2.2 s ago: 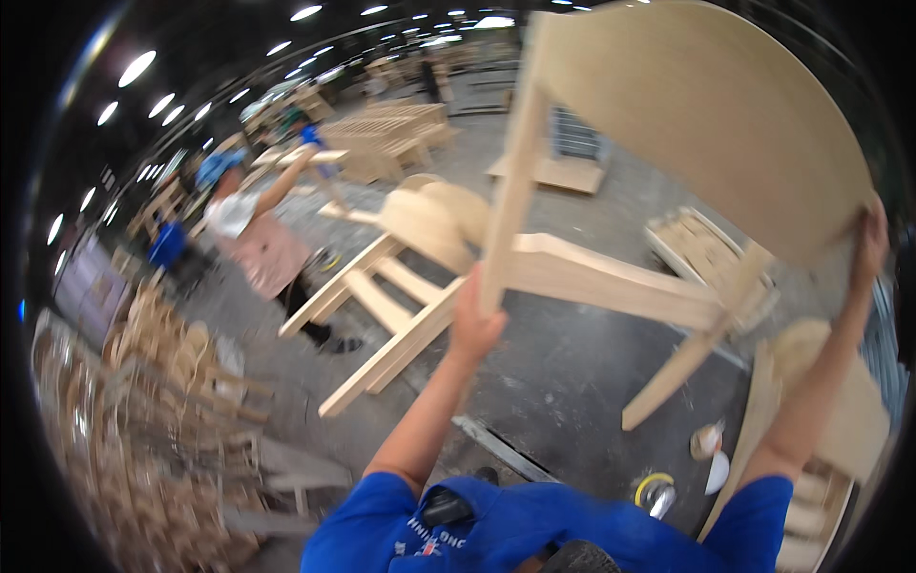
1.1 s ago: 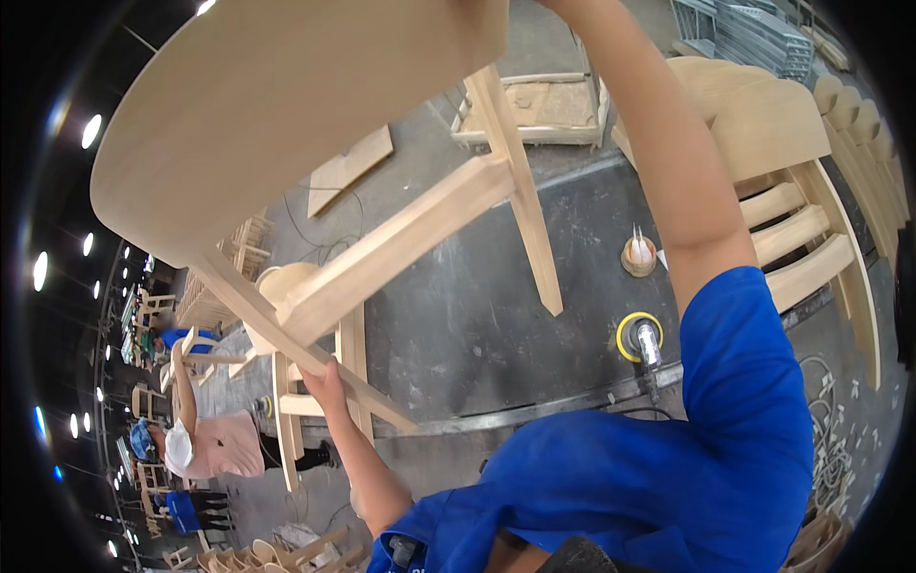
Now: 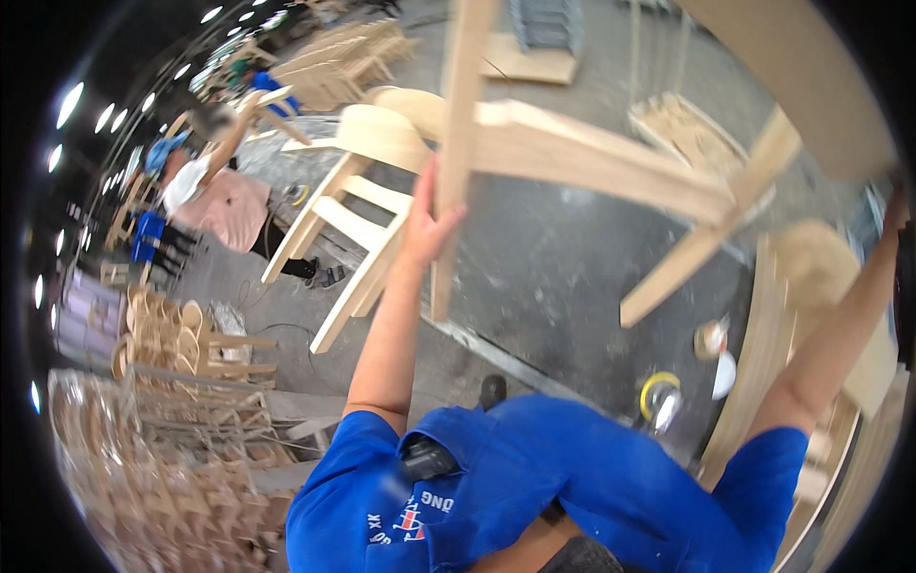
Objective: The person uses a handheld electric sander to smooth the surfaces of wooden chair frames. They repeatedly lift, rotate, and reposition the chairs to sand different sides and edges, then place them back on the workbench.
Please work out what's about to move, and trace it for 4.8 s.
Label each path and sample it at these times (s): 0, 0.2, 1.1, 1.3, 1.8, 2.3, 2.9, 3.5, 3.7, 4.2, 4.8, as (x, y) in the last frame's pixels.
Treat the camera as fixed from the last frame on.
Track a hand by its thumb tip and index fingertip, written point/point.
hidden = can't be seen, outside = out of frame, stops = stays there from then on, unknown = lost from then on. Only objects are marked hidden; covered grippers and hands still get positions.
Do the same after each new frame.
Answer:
wooden chair back frame: (594, 160) (610, 167) (662, 130) (647, 140) (671, 203) (665, 280) (526, 243) (531, 261) (531, 262) (548, 264) (560, 243)
left hand: (463, 207)/(434, 160) (471, 227)/(460, 180) (719, 202)/(659, 134) (710, 272)/(696, 174) (513, 159)/(505, 149) (486, 134)/(497, 128) (310, 166)/(315, 157) (296, 221)/(296, 200) (290, 227)/(289, 204) (279, 220)/(286, 195) (284, 180)/(298, 167)

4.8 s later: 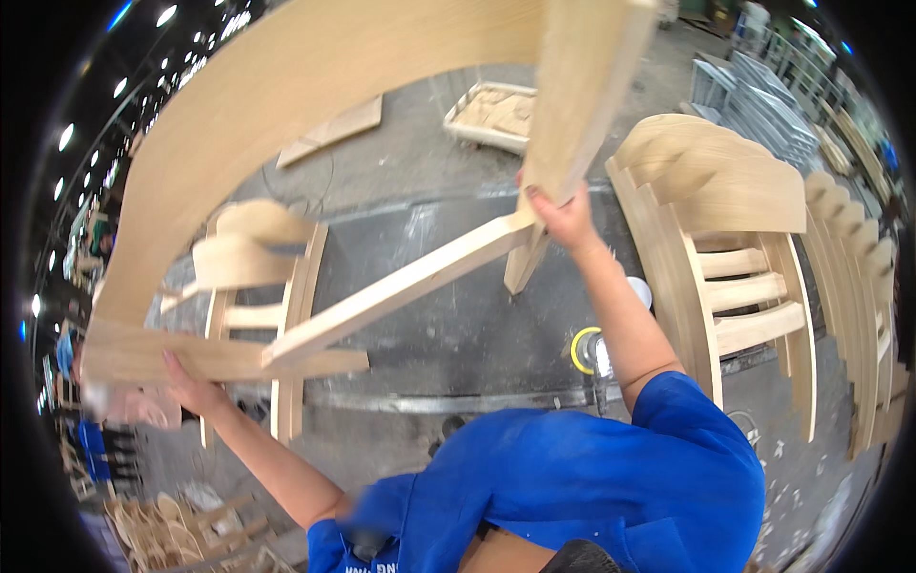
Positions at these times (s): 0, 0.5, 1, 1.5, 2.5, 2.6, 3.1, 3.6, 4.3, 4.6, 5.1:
wooden chair back frame: (398, 289) (387, 281) (367, 292) (369, 291) (334, 287) (316, 287) (279, 300) (464, 341) (277, 445) (237, 458) (244, 423)
left hand: (164, 352)/(170, 333) (169, 324)/(180, 319) (175, 316)/(177, 310) (175, 319)/(179, 312) (265, 307)/(270, 277) (279, 301)/(275, 259) (452, 229)/(481, 244) (517, 248)/(560, 260) (232, 358)/(263, 342) (205, 428)/(210, 416) (225, 414)/(230, 415)
right hand: (526, 190)/(527, 170) (522, 179)/(521, 158) (536, 168)/(534, 136) (533, 169)/(530, 154) (471, 161)/(505, 98) (341, 214)/(350, 131) (258, 337)/(290, 234) (351, 514)/(383, 394) outside/(406, 490) (364, 399)/(365, 370) (302, 347)/(311, 341)

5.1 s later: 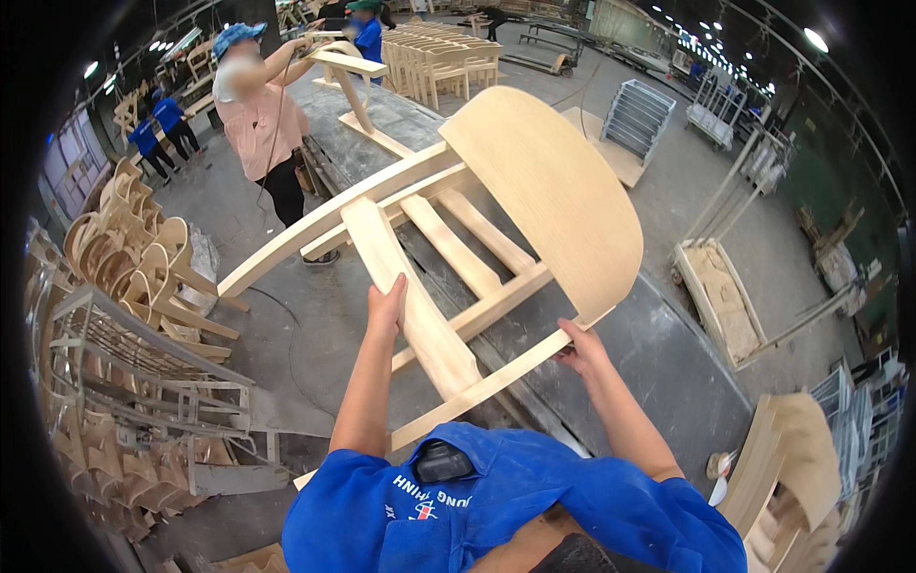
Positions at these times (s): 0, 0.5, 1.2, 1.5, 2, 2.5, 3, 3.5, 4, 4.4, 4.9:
wooden chair back frame: (412, 304) (403, 281) (409, 274) (404, 278) (401, 256) (416, 264) (406, 262) (400, 265) (408, 262) (404, 266) (527, 237)
left hand: (402, 274)/(395, 277) (392, 259)/(389, 266) (400, 259)/(396, 264) (400, 260)/(396, 265) (421, 270)/(388, 269) (527, 283)/(502, 268) (416, 297)/(394, 292) (391, 271)/(394, 281) (407, 275)/(418, 276) (397, 290)/(407, 287) (516, 292)/(512, 275)
right hand: (559, 320)/(562, 322) (523, 286)/(524, 290) (520, 286)/(533, 299) (530, 339)/(538, 341) (601, 462)/(606, 456) (622, 535)/(621, 531) (678, 481)/(685, 476) (616, 360)/(621, 348) (546, 226)/(560, 214) (564, 247)/(569, 240) (640, 391)/(644, 386)

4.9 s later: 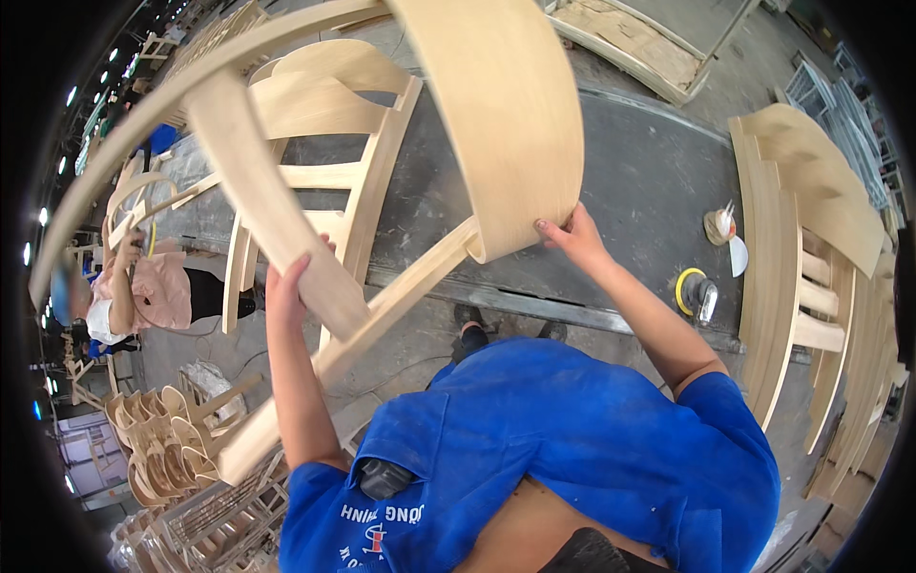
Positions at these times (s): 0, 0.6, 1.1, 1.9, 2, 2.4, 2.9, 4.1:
wooden chair back frame: (272, 208) (460, 120) (529, 104) (554, 72) (563, 68) stops
handheld sander with yellow pad: (697, 294) (697, 294) (695, 292) (625, 216) (589, 226) (539, 249) (547, 244) (566, 223)
left hand: (307, 256)/(307, 234) (499, 104)/(485, 77) (548, 100)/(545, 80) (535, 89)/(521, 78) (537, 80)/(527, 72) (541, 71)/(530, 66) (540, 83)/(539, 77) (531, 84)/(530, 78)
right hand: (537, 220)/(548, 203) (574, 252)/(559, 266) (686, 283)/(708, 269) (640, 221)/(616, 177) (601, 225)/(569, 190) (542, 238)/(508, 215) (550, 235)/(516, 210) (576, 222)/(547, 188)

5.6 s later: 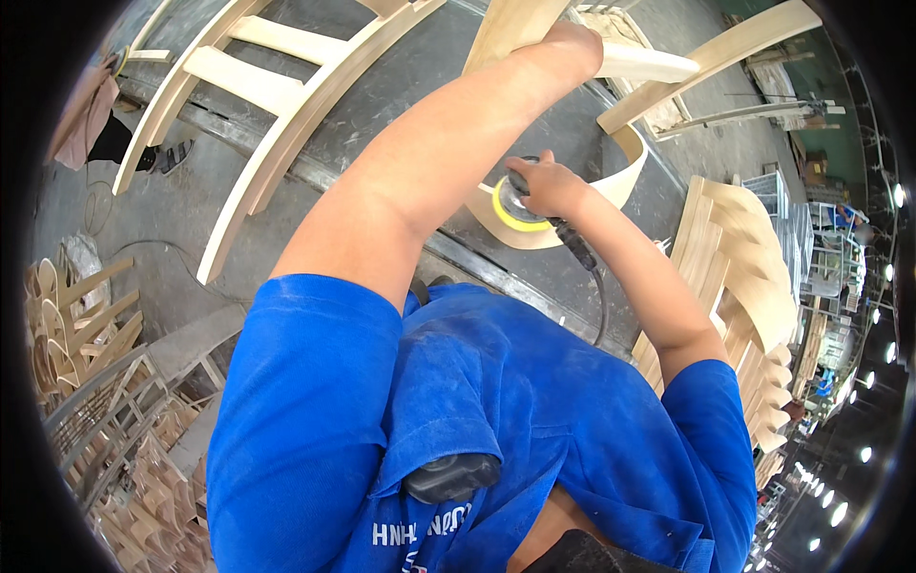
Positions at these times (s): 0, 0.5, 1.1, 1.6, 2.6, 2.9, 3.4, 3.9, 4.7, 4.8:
wooden chair back frame: (618, 59) (621, 58) (612, 51) (611, 49) (609, 52) (611, 55) (603, 47) (593, 40) stops
handheld sander with yellow pad: (522, 201) (534, 192) (502, 194) (541, 184) (609, 180) (501, 187) (536, 189) (475, 189) (588, 166) (600, 162)
left hand: (587, 65)/(580, 51) (590, 67)/(582, 48) (582, 56)/(574, 44) (585, 56)/(572, 39) (586, 59)/(572, 40) (587, 62)/(576, 42) (578, 51)/(570, 40) (562, 44)/(552, 18) (558, 45)/(540, 19) (556, 46)/(538, 20)
right hand: (532, 198)/(506, 162) (540, 180)/(534, 142) (517, 186)/(508, 147) (550, 175)/(534, 139) (608, 168)/(591, 136) (503, 171)/(482, 141) (548, 186)/(523, 147) (465, 166)/(469, 151) (592, 159)/(572, 121) (603, 150)/(589, 120)

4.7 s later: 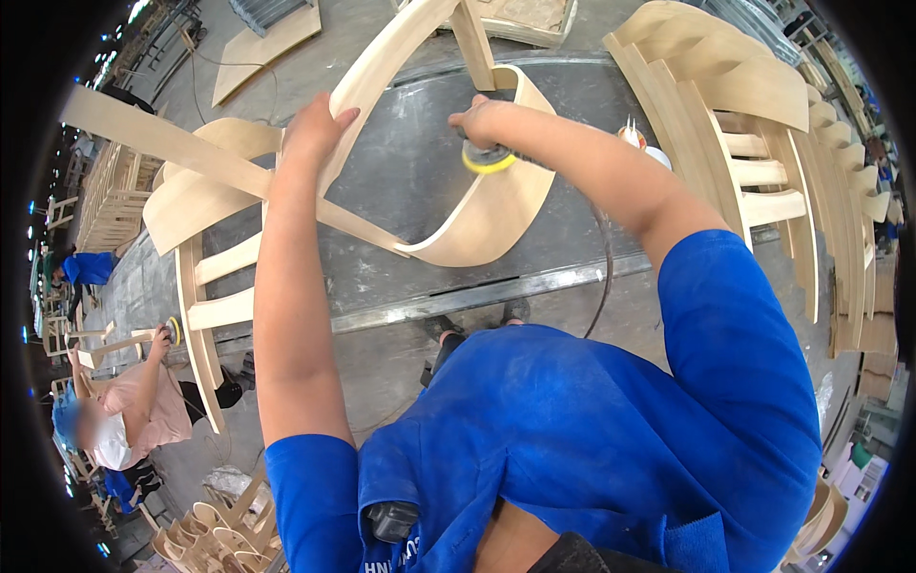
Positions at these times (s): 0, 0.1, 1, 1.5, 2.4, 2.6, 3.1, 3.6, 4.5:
wooden chair back frame: (369, 74) (370, 74) (357, 77) (343, 87) (368, 68) (378, 69) (400, 67) (352, 104) (207, 400)
handheld sander with yellow pad: (488, 150) (497, 134) (428, 253) (515, 57) (608, 220) (607, 215) (605, 213) (605, 213) hidden
left hand: (354, 111)/(328, 107) (354, 112)/(329, 109) (341, 111)/(312, 99) (339, 109)/(310, 100) (350, 121)/(322, 113) (379, 104)/(353, 94) (404, 95)/(381, 92) (360, 133)/(346, 115) (229, 394)/(233, 374)
right hand: (488, 140)/(448, 128) (492, 121)/(461, 109) (410, 263)/(386, 253) (510, 48)/(560, 22) (613, 229)/(615, 198) (609, 224)/(614, 189) (537, 203)/(543, 204) (524, 213)/(521, 208) (151, 235)/(151, 216)

